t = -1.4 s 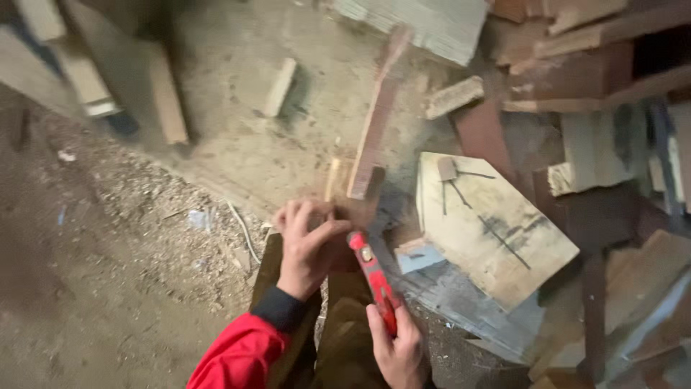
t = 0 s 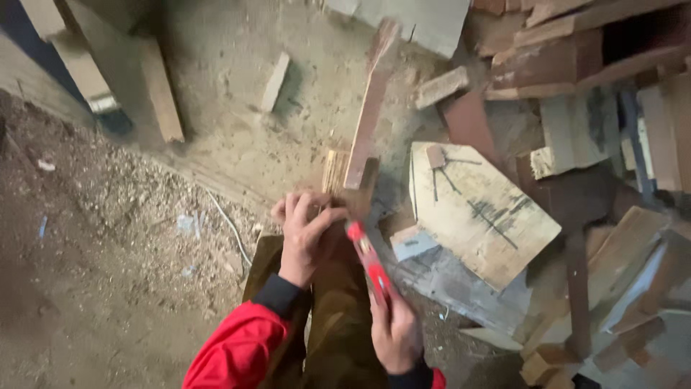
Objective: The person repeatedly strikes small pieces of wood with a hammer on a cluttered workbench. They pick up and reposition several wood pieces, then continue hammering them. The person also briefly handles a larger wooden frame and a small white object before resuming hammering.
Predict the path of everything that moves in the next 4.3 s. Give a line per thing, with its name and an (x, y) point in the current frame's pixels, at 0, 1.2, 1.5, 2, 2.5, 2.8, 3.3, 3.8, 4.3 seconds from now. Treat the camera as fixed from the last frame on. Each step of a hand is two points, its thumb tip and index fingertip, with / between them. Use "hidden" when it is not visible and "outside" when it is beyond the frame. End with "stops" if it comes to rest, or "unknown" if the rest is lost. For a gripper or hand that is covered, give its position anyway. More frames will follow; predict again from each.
red claw hammer: (370, 265) (363, 243) (401, 339) (358, 250) (325, 291) (329, 271) (321, 267) (381, 239) (384, 238)
left hand: (343, 222)/(346, 208) (337, 244)/(325, 178) (337, 243)/(324, 177) (340, 239)/(327, 172) (340, 247)/(330, 169) (340, 242)/(331, 169) (339, 244)/(330, 171) (339, 244)/(335, 170) (340, 243)/(335, 168)
right hand: (378, 296)/(376, 283) (370, 281)/(373, 271) (374, 288)/(382, 273) (373, 273)/(376, 270) (346, 301)/(365, 286) (355, 289)/(371, 276) (343, 282)/(359, 273) (378, 273)/(369, 281) (389, 272)/(379, 281)

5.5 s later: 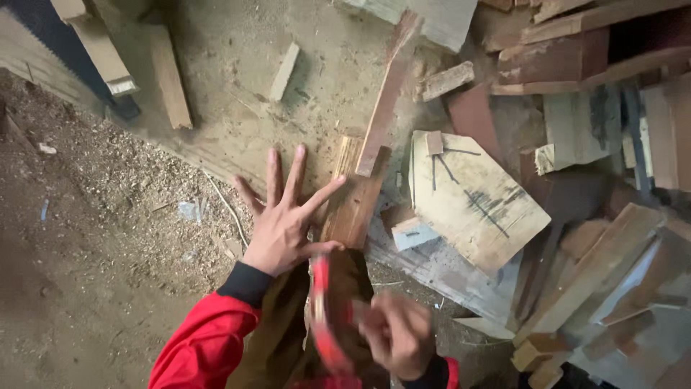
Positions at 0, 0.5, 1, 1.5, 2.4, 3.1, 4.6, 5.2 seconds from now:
red claw hammer: (333, 316) (370, 231) (387, 235) (395, 269) (446, 279) (557, 299) hidden outside
left hand: (341, 248)/(338, 177) (346, 251)/(338, 174) (343, 251)/(337, 174) (342, 246)/(336, 171) (430, 244)/(429, 196) (606, 197)/(612, 143) outside (633, 156)/outside
right hand: (365, 317)/(381, 292) (383, 268)/(382, 263) (391, 266)/(382, 274) (390, 280)/(380, 258) (436, 300)/(431, 289) (528, 309)/(523, 303) outside outside

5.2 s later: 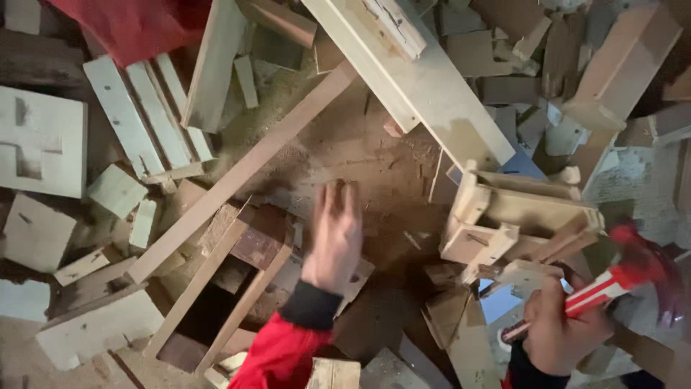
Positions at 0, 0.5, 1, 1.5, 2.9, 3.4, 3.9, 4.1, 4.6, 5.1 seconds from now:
red claw hammer: (615, 281) (623, 329) (550, 329) (486, 316) (348, 376) outside outside outside outside outside
small metal nail: hidden hidden (363, 159) hidden outside outside outside outside outside outside
left hand: (343, 209)/(347, 174) (316, 183)/(314, 160) (364, 170)/(363, 146) (395, 175)/(404, 161) outside outside outside outside outside outside
right hand: (547, 277)/(549, 272) (562, 304)/(558, 300) (505, 329)/(504, 324) (451, 322)/(449, 316) outside outside outside outside outside outside

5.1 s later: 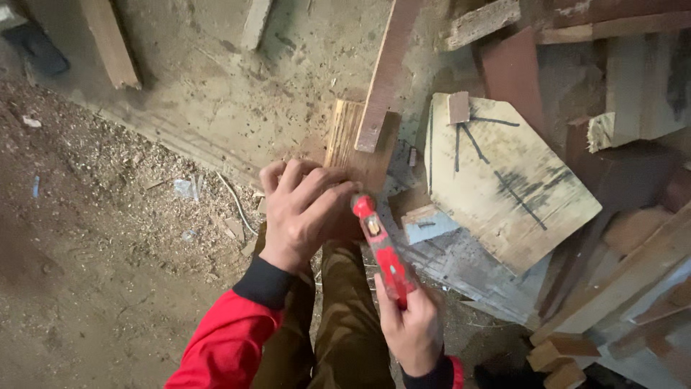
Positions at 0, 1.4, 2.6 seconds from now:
red claw hammer: (382, 251) (382, 249) (424, 248)
right hand: (378, 283)/(385, 278) (387, 291)/(395, 277) (410, 287)/(410, 285)

